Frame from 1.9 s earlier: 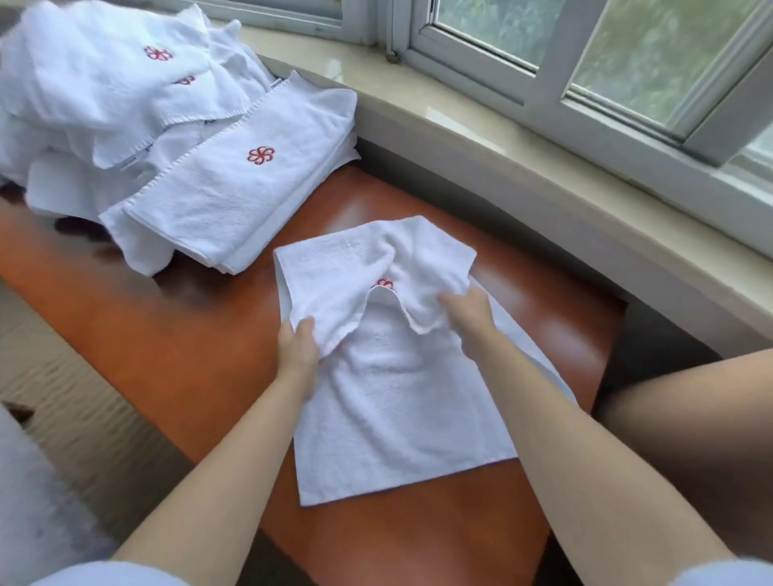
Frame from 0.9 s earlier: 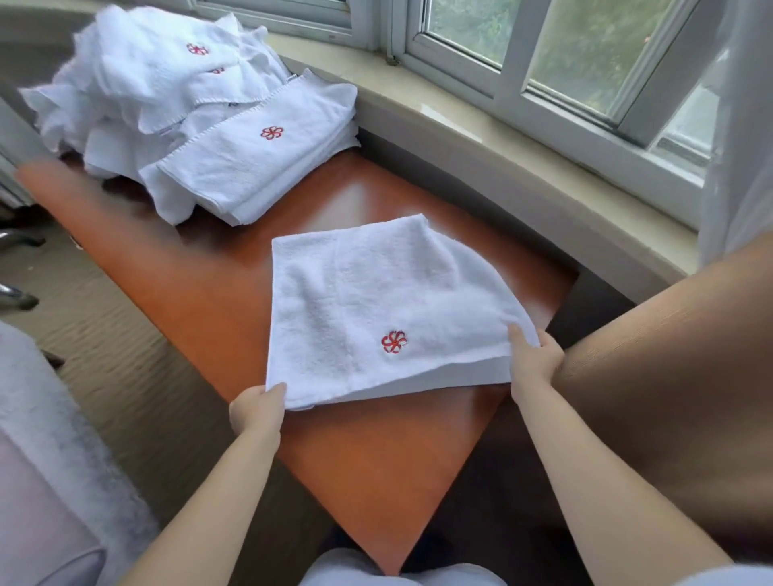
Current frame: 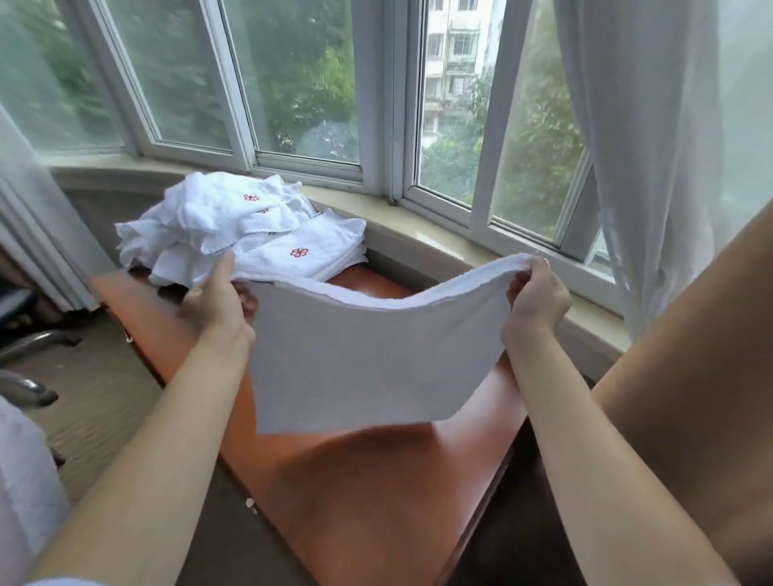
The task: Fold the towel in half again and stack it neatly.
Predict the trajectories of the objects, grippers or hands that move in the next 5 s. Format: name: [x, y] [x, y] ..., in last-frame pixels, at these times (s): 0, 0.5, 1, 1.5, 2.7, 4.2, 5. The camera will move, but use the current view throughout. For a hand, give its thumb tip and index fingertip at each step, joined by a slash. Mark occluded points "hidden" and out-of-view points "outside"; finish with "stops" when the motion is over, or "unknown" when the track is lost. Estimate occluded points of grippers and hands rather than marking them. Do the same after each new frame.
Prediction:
white towel with red flower logo: [374, 353] [349, 352] [365, 341] [361, 386] [365, 403] [375, 396] [372, 398]
left hand: [236, 252]/[231, 273] [248, 251]/[246, 256] [260, 371]/[262, 386] [258, 445]/[255, 445] [367, 354]/[378, 346] [382, 331]/[387, 327] [399, 356]/[385, 333]
right hand: [532, 256]/[521, 271] [460, 237]/[461, 245] [481, 351]/[478, 355] [477, 404]/[469, 398] [435, 356]/[452, 351] [463, 323]/[465, 329] [436, 340]/[433, 342]

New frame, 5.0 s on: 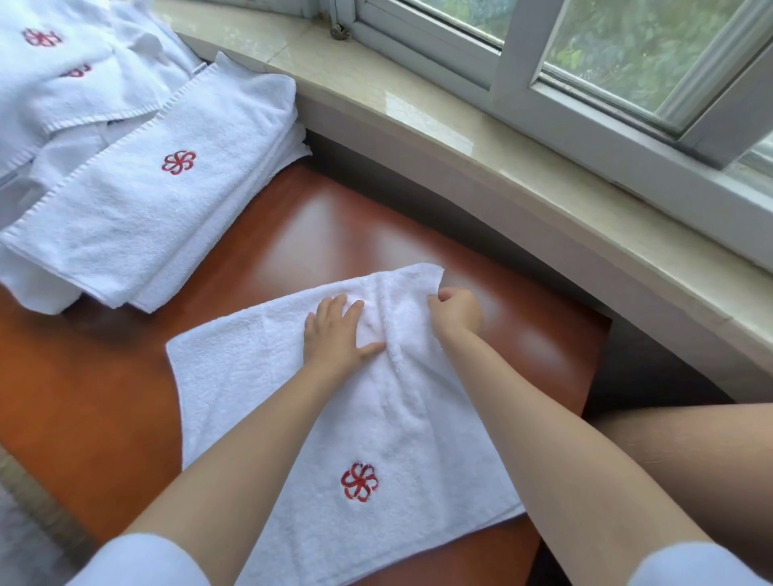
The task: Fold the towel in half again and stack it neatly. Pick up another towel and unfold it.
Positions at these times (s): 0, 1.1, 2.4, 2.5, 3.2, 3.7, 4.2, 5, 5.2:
white towel with red flower logo: [353, 411] [337, 416] [352, 437] [352, 437] [347, 437] [366, 531] outside [334, 395] [331, 395]
left hand: [385, 339]/[358, 296] [369, 399]/[373, 365] [281, 512]/[263, 466] [268, 488]/[237, 441] [224, 429]/[228, 437] [142, 511]/[144, 521] outside [207, 400]/[210, 370] [216, 414]/[199, 388]
right hand: [439, 302]/[437, 312] [481, 377]/[477, 340] [413, 451]/[417, 421] [438, 427]/[443, 411] [452, 371]/[462, 372] [565, 391]/[579, 384] [598, 423]/[604, 410] [398, 346]/[414, 313] [430, 353]/[463, 337]

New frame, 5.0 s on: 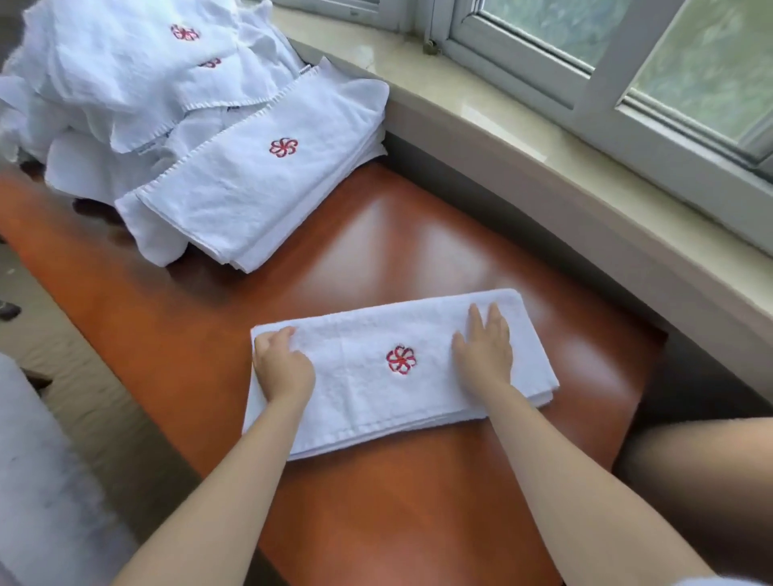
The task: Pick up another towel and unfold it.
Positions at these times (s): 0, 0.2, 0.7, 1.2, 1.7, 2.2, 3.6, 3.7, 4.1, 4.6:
white towel with red flower logo: [396, 369] [396, 367] [403, 382] [397, 377] [399, 380] [410, 413] [168, 308] [156, 267] [161, 111] [187, 78]
left hand: [287, 356]/[289, 331] [295, 368]/[281, 344] [275, 448]/[263, 444] [244, 326]/[242, 321] [259, 408]/[255, 420] [252, 437]/[251, 429] [76, 235]/[109, 214] [76, 188]/[84, 173] [117, 64]/[125, 41] [183, 13]/outside
right hand: [459, 332]/[476, 305] [490, 341]/[520, 332] [549, 378]/[543, 374] [555, 313]/[550, 304] [558, 385]/[559, 377] [587, 429]/[591, 421] [260, 223]/[275, 225] [246, 172]/[248, 174] [238, 60]/[235, 70] [230, 41]/[233, 53]

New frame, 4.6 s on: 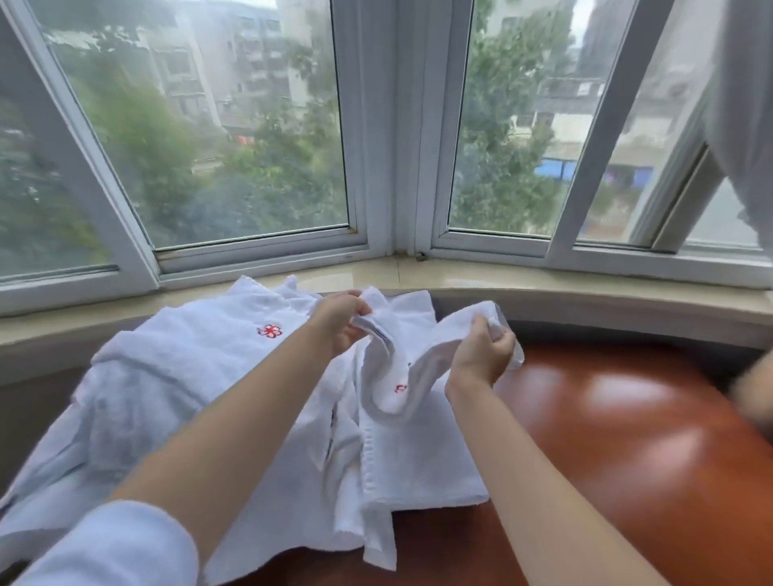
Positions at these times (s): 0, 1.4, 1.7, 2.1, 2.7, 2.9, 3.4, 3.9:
white towel with red flower logo: [417, 360] [356, 350] [395, 334] [410, 344] [406, 385] [409, 378] [411, 382] [404, 381]
left hand: [366, 317]/[368, 296] [331, 267]/[360, 257] [357, 272]/[361, 252] [392, 343]/[391, 331] [377, 336]/[385, 330] [376, 335]/[386, 316] [374, 341]/[391, 334] [364, 345]/[378, 342]
right hand: [479, 319]/[481, 325] [425, 325]/[434, 333] [401, 392]/[417, 403] [423, 400]/[439, 406] [424, 476]/[483, 489] [420, 430]/[440, 412] [403, 379]/[426, 368] [387, 383]/[405, 373]

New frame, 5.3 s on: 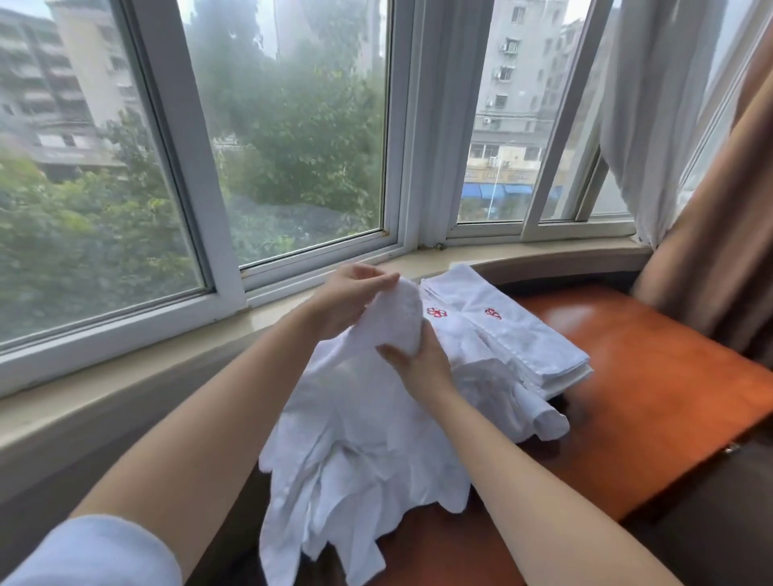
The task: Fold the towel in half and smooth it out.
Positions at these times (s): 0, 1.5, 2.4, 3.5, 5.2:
white towel with red flower logo: [368, 375] [523, 299] [680, 308] [597, 303] [688, 340]
left hand: [398, 276]/[396, 288] [527, 250]/[522, 256] [705, 270]/[690, 273] [625, 300]/[628, 301] [752, 391]/[735, 403]
right hand: [379, 345]/[402, 322] [550, 261]/[543, 269] [714, 285]/[700, 288] [616, 247]/[605, 233] [734, 289]/[724, 295]

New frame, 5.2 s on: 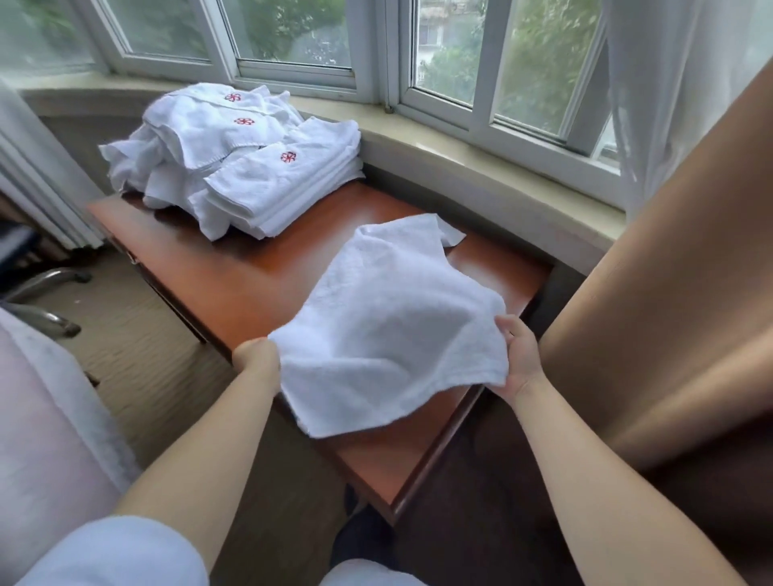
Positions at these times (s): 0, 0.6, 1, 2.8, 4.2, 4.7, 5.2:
white towel with red flower logo: [386, 326] [376, 339] [379, 325] [371, 296] [391, 306] [386, 312] [387, 317]
left hand: [271, 351]/[267, 348] [299, 324]/[274, 331] [304, 283]/[303, 291] [299, 188]/[306, 183] [293, 359]/[289, 360] [317, 294]/[309, 295] [320, 264]/[317, 271]
right hand: [477, 321]/[463, 320] [437, 330]/[455, 323] [432, 278]/[447, 283] [443, 190]/[434, 191] [502, 340]/[509, 344] [465, 292]/[484, 280] [456, 258]/[475, 260]

